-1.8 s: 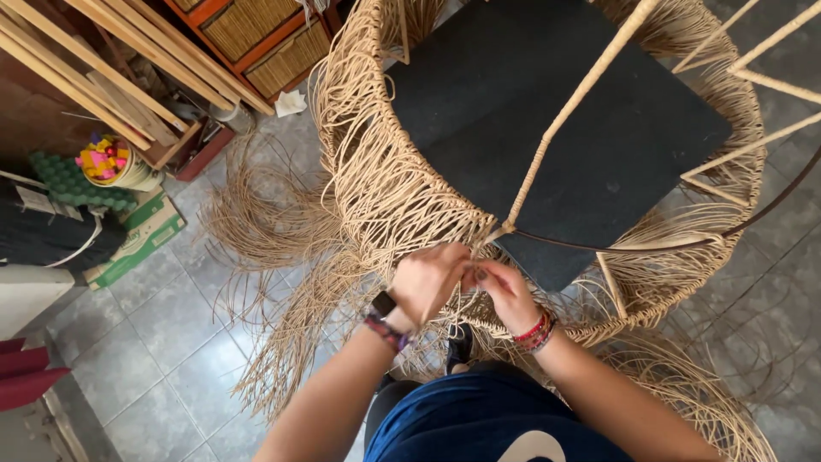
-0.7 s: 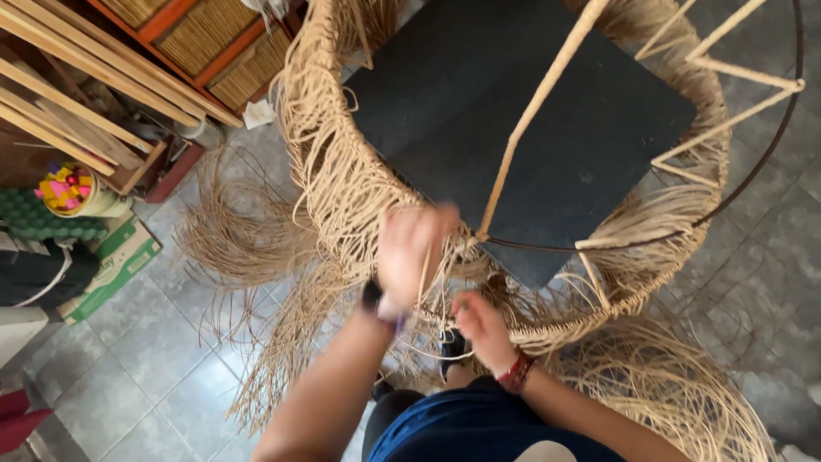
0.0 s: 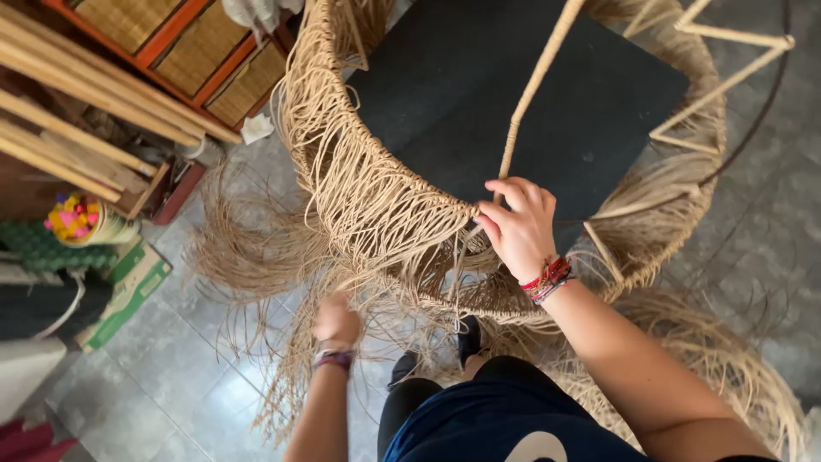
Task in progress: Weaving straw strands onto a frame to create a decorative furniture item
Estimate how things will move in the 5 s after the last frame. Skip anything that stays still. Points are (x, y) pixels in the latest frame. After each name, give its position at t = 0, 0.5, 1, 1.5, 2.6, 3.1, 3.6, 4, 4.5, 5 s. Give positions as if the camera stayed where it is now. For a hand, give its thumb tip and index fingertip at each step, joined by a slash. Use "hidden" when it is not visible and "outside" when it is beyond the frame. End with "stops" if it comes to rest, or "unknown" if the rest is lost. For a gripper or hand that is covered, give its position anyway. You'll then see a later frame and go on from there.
left hand: (350, 311)/(339, 297) (445, 345)/(450, 346) outside outside outside outside outside outside outside outside
right hand: (476, 213)/(480, 210) (526, 414)/(543, 389) outside outside outside outside outside outside outside outside

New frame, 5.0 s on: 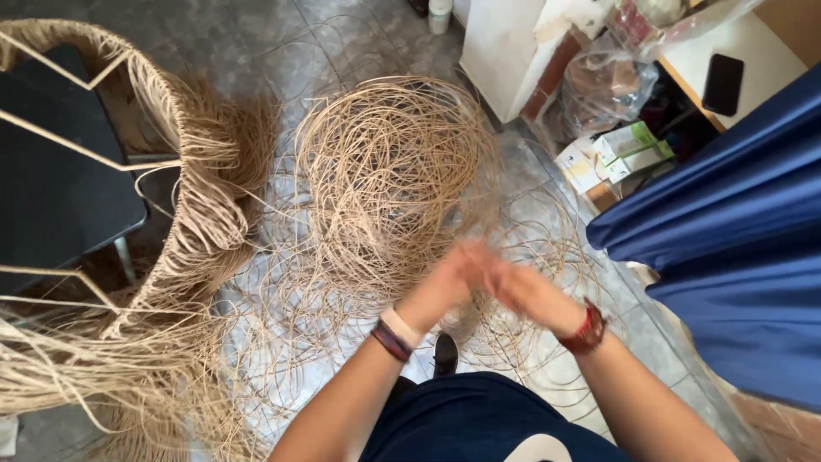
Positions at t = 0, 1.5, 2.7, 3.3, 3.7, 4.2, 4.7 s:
long tan straw strand: (488, 257) (518, 223) (451, 295) (471, 267) (467, 270) (419, 270) (287, 317)
left hand: (485, 270)/(496, 251) (477, 325)/(482, 327) (364, 213)/(390, 218) (485, 288)/(507, 285) (417, 285)/(423, 303) (325, 320)/(325, 322) (231, 374)/(227, 384)
right hand: (500, 277)/(488, 282) (504, 240)/(487, 248) (481, 319)/(479, 338) (465, 303)/(475, 325) (534, 283)/(531, 290) (533, 249)/(546, 261) (363, 278)/(365, 277)

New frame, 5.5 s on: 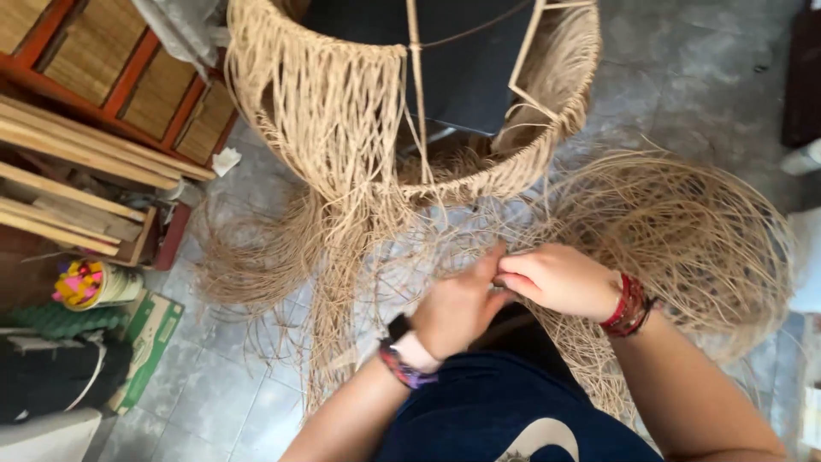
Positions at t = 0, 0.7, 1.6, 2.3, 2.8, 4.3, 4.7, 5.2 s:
long tan straw strand: (498, 276) (434, 158) (423, 110) (400, 46) (418, 96) (422, 85) (425, 89) (427, 111)
left hand: (507, 295)/(503, 243) (387, 199)/(375, 213) (388, 131)/(393, 123) (412, 71)/(419, 66) (423, 117)/(421, 125) (431, 108)/(436, 122) (429, 97)/(438, 99) (464, 139)/(469, 140)
right hand: (504, 280)/(500, 279) (497, 122)/(484, 129) (471, 88)/(463, 100) (440, 27)/(429, 39) (416, 66)/(419, 67) (425, 90)/(426, 91) stops

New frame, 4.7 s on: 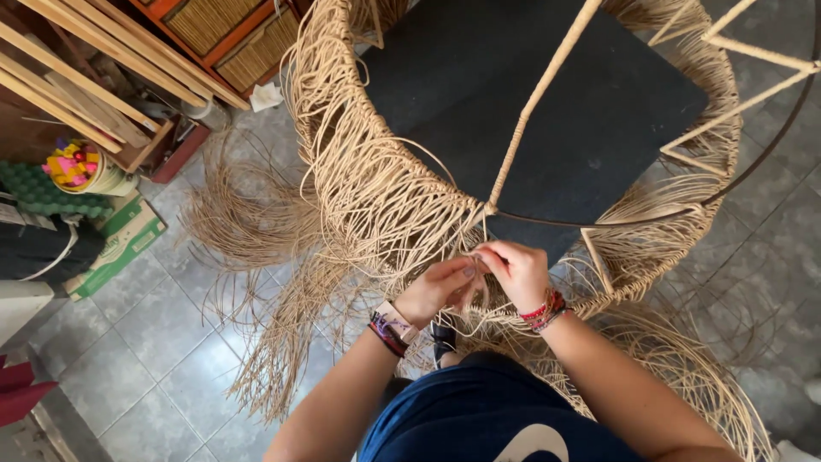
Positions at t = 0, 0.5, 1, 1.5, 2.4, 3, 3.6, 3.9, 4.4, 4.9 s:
long tan straw strand: (477, 254) (468, 267) (466, 272) (460, 262) (466, 273) (478, 284) (471, 274) (468, 279) (461, 265) (449, 268)
left hand: (475, 272)/(484, 280) (492, 323)/(498, 318) (477, 361)/(479, 378) (469, 276)/(485, 290) (470, 298)/(486, 296) (483, 327)/(492, 329) (484, 354)/(473, 370) (481, 318)/(483, 331) (466, 366)/(456, 377) (444, 342)/(437, 346)
right hand: (478, 250)/(477, 252) (475, 250)/(474, 251) (482, 257)/(471, 247) (475, 255)/(470, 246) (472, 256)/(467, 245) (488, 261)/(471, 247) (481, 262)/(459, 238) (479, 263)/(454, 239) (474, 261)/(451, 241) (466, 260)/(448, 244)

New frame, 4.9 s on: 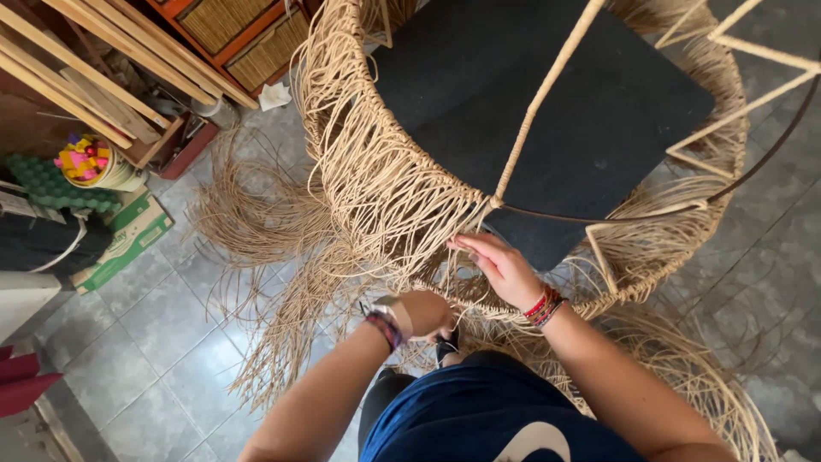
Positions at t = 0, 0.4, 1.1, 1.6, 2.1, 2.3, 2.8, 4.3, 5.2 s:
long tan straw strand: (454, 263) (473, 241) (480, 222) (482, 201) (459, 258) (474, 249) (382, 232) hidden hidden
left hand: (449, 338)/(441, 342) (479, 244)/(475, 239) (470, 173)/(477, 176) (471, 126)/(475, 130) (461, 272)/(477, 282) (473, 273)/(488, 286) (296, 280)/(273, 249) outside outside
right hand: (471, 255)/(454, 239) (485, 246)/(466, 244) (496, 268)/(481, 272) (492, 284)/(484, 291) (471, 316)/(461, 319) (506, 223)/(502, 210) (481, 196)/(482, 186) outside outside

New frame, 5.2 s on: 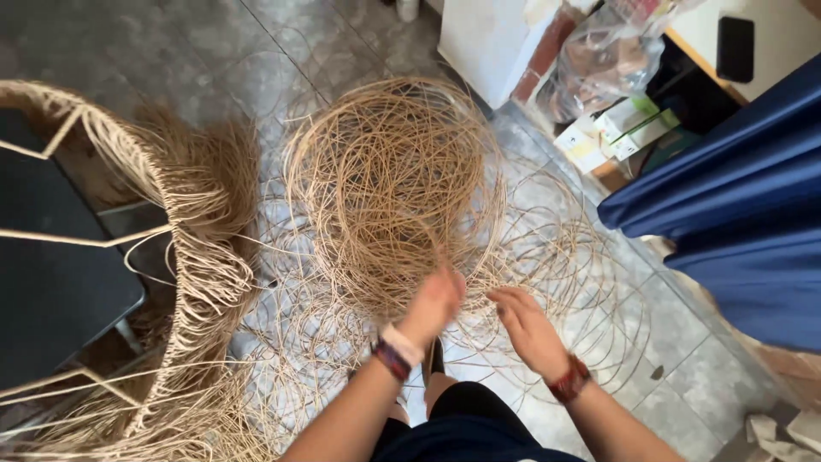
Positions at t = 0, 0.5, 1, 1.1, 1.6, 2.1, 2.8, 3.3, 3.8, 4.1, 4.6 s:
long tan straw strand: (440, 254) (457, 313) (505, 298) (485, 306) (468, 275) (461, 293) (491, 283) (515, 266) (489, 273) (466, 290) (475, 284)
left hand: (457, 282)/(466, 289) (421, 245)/(439, 244) (489, 273)/(504, 267) (449, 235)/(468, 235) (484, 320)/(495, 307) (447, 261)/(459, 266) (474, 336)/(473, 332) (476, 280)/(491, 281) (466, 283)/(480, 292) (368, 247)/(388, 251) (476, 280)/(502, 270)
right hand: (499, 302)/(484, 297) (500, 357)/(498, 362) (498, 311)/(490, 324) (508, 348)/(512, 359) (481, 278)/(463, 273) (476, 319)/(465, 319) (516, 265)/(489, 269) (522, 301)/(495, 300) (509, 308)/(488, 301) (534, 320)/(510, 312) (522, 323)/(490, 315)

